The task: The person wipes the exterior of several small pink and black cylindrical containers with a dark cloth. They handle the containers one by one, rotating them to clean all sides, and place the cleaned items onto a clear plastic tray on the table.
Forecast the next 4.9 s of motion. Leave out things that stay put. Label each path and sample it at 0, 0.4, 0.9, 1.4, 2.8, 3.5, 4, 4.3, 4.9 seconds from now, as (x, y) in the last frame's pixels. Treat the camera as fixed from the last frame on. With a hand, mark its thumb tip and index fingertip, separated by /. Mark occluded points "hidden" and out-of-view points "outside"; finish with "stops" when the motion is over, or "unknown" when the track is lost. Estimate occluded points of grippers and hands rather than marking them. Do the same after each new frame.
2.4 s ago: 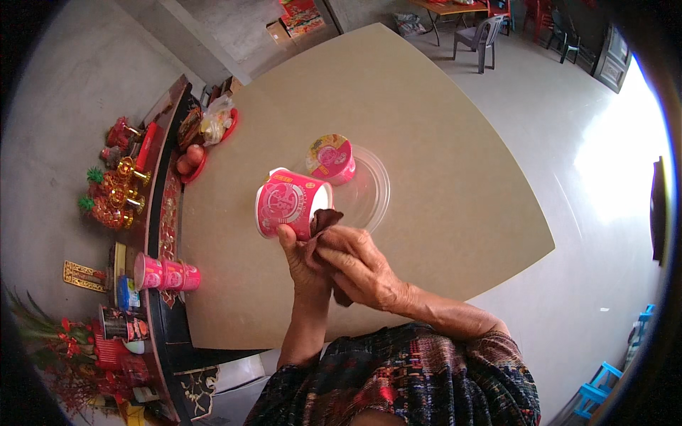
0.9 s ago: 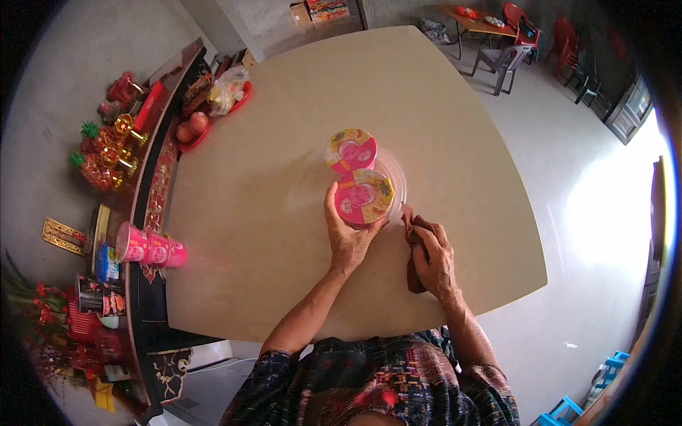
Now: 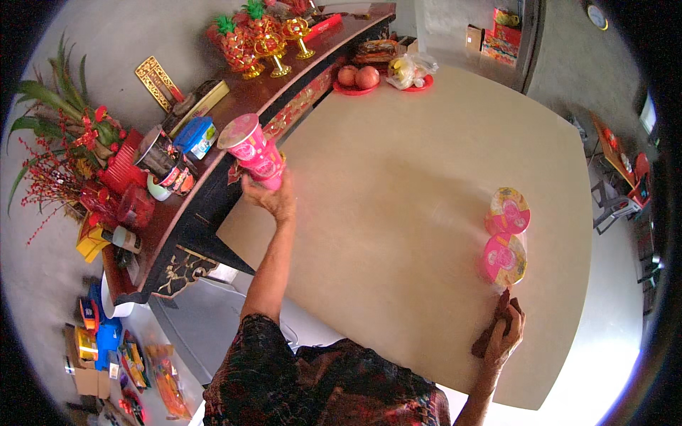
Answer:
dark brown cloth: (497, 324) (498, 325) (503, 322) (504, 330) (472, 319) (468, 323) (493, 342) (486, 321) (490, 354)
pink instant noodle cup: (244, 138) (242, 135) (440, 299) (485, 333) (493, 332) (486, 328) (483, 336) (487, 336) (484, 328)
left hand: (290, 167)/(244, 172) (261, 135)/(213, 137) (437, 330)/(435, 267) (480, 362)/(496, 308) (471, 354)/(490, 316) (464, 338)/(479, 321) (483, 369)/(511, 323) (477, 355)/(491, 310) (476, 330)/(488, 304)
right hand: (504, 321)/(508, 307) (506, 315)/(511, 304) (512, 322)/(516, 308) (501, 352)/(511, 332) (470, 339)/(482, 320) (456, 347)/(465, 327) (486, 348)/(506, 326) (476, 338)/(487, 320) (518, 328)/(512, 318)

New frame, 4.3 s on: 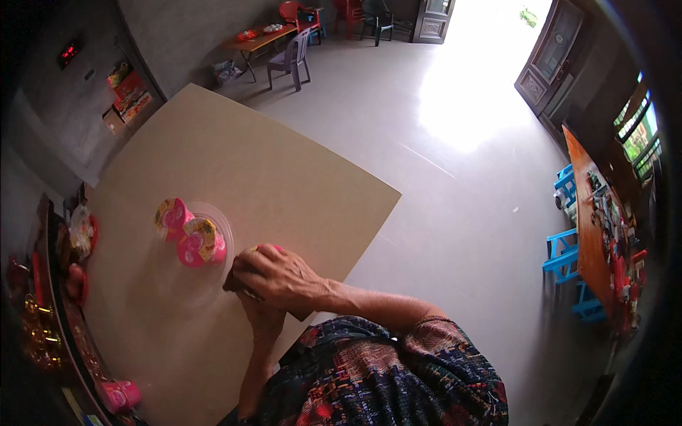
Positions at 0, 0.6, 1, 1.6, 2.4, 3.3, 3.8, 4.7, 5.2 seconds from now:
dark brown cloth: (239, 279) (295, 267) (275, 289) (258, 254) (269, 242) (275, 239) (262, 269) (273, 262) (274, 243)
pink instant noodle cup: (266, 273) (261, 273) (247, 267) (277, 289) (246, 272) (271, 276) (282, 298) (279, 291) (273, 283)
left hand: (287, 284)/(247, 262) (256, 284)/(246, 261) (231, 268)/(243, 248) (247, 281)/(264, 264) (227, 277)/(236, 258) (270, 284)/(244, 260) (300, 297)/(240, 251) (286, 288)/(250, 252) (275, 277)/(262, 254)
right hand: (256, 291)/(238, 278) (271, 235)/(264, 238) (260, 271)/(253, 244) (248, 243)/(234, 246) (272, 252)/(261, 229) (275, 271)/(271, 236) (267, 276)/(257, 275) (298, 275)/(278, 264) (284, 236)/(269, 231)

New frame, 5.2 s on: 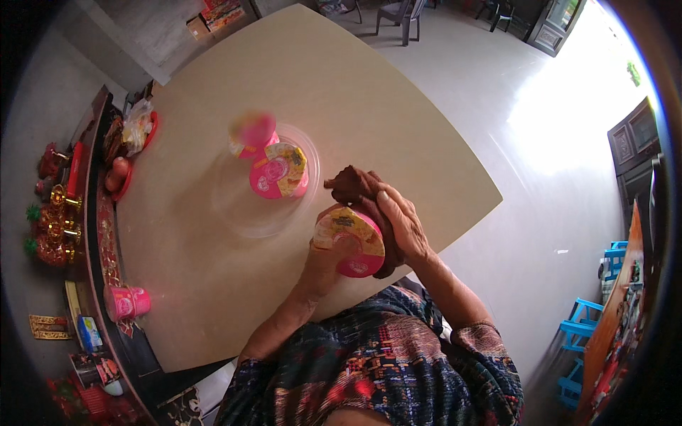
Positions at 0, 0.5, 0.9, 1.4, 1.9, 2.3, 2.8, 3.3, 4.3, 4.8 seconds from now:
dark brown cloth: (367, 200) (390, 195) (352, 198) (360, 248) (374, 222) (365, 219) (301, 256) (315, 208) (307, 265) (310, 251)
pink instant noodle cup: (350, 242) (362, 228) (366, 244) (328, 216) (322, 228) (294, 225) (282, 219) (300, 251) (248, 262) (217, 188)
left hand: (356, 238)/(347, 206) (336, 216)/(340, 196) (366, 238)/(339, 182) (291, 223)/(293, 193) (277, 226)/(300, 200) (250, 233)/(277, 201) (249, 242)/(289, 211) (260, 255)/(291, 227) (214, 274)/(242, 247) (200, 188)/(221, 193)
right hand: (382, 197)/(365, 184) (383, 246)/(384, 181) (373, 223)/(341, 185) (376, 214)/(348, 192) (384, 205)/(355, 195) (362, 237)/(356, 220) (319, 276)/(312, 264) (323, 197)/(306, 193) (306, 263)/(297, 256) (321, 257)/(310, 239)

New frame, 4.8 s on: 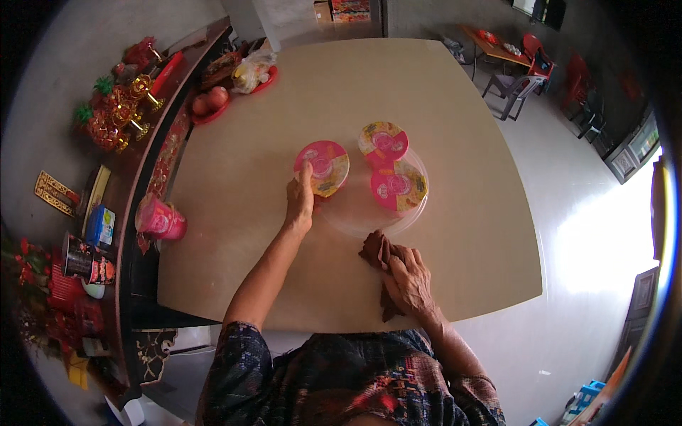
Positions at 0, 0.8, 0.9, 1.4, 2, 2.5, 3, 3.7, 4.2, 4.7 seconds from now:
dark brown cloth: (382, 266) (383, 266) (384, 265) (384, 265) (391, 265) (379, 267) (494, 260) (470, 243) (442, 245) (466, 234)
pink instant noodle cup: (322, 169) (342, 153) (340, 152) (339, 159) stops
pink instant noodle cup: (155, 217) (155, 217) (155, 217) (155, 217) (155, 217) (202, 213) (440, 252) (462, 252) (469, 243) (463, 244)
left hand: (307, 161)/(318, 175) (359, 171)/(317, 140) (357, 169)/(318, 137) (363, 181)/(309, 140) (171, 208)/(138, 230) (232, 223)/(183, 208) (447, 284)/(424, 225) (483, 278)/(468, 226) (465, 255)/(457, 226) (478, 266)/(467, 221)
right hand: (388, 276)/(387, 256) (393, 275)/(391, 252) (393, 275)/(391, 252) (392, 270)/(391, 254) (400, 268)/(396, 247) (384, 284)/(380, 259) (502, 255)/(504, 246) (469, 230)/(466, 215) (447, 283)/(443, 266) (472, 213)/(477, 208)

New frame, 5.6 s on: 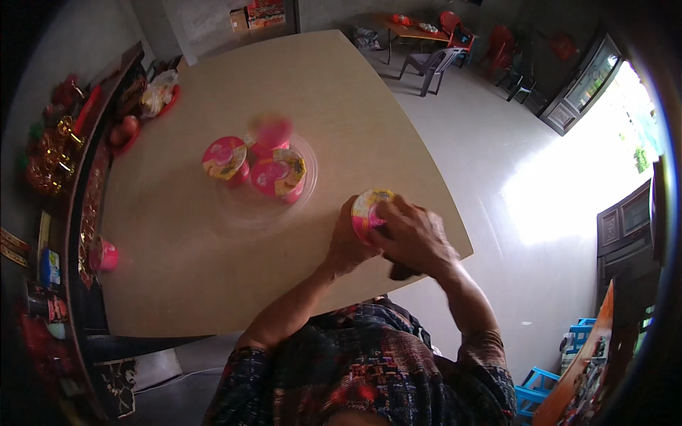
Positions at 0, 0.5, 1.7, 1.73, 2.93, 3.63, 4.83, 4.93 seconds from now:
dark brown cloth: (399, 253) (367, 214) (346, 206) (347, 207) (387, 222) (389, 229) (384, 253) (387, 246)
pink instant noodle cup: (374, 217) hidden (380, 219) (378, 222) (360, 200) (362, 208) (378, 222) (375, 220)
left hand: (392, 238)/(372, 200) (388, 238)/(372, 197) (388, 240)/(379, 208) (388, 240)/(380, 209) (369, 214)/(360, 192) (358, 224)/(345, 193) (348, 213)/(382, 217) (349, 216)/(381, 217)
right hand: (376, 230)/(382, 214) (360, 225)/(358, 202) (344, 227)/(341, 212) (346, 221)/(343, 207) (375, 225)/(389, 206) (380, 235)/(392, 219) (370, 263)/(381, 253) (375, 261)/(385, 246)

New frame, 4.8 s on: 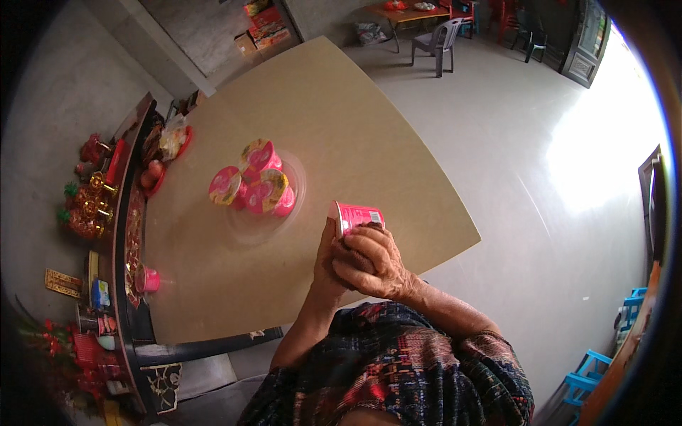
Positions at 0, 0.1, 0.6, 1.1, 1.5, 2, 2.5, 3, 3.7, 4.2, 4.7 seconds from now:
dark brown cloth: (354, 253) (351, 247) (348, 216) (354, 256) (376, 211) (375, 229) (382, 219) (376, 235) (369, 212) (366, 250) (377, 220)
pink instant noodle cup: (358, 222) (354, 220) (364, 256) (338, 216) (334, 225) (336, 235) (355, 224) (341, 229) (358, 250) (318, 216) (360, 259)
left hand: (327, 218)/(361, 216) (327, 220)/(360, 217) (348, 249)/(353, 219) (315, 216)/(355, 211) (302, 225)/(332, 203) (321, 226)/(339, 210) (341, 225)/(330, 197) (356, 252)/(322, 192) (361, 278)/(325, 209) (328, 234)/(292, 196) (372, 280)/(336, 221)
right hand: (345, 264)/(343, 255) (346, 262)/(342, 248) (338, 206)/(329, 209) (346, 265)/(342, 255) (383, 191)/(369, 176) (377, 220)/(369, 203) (380, 213)/(377, 198) (381, 241)/(379, 223) (368, 215)/(352, 199) (370, 249)/(363, 226) (378, 215)/(360, 207)

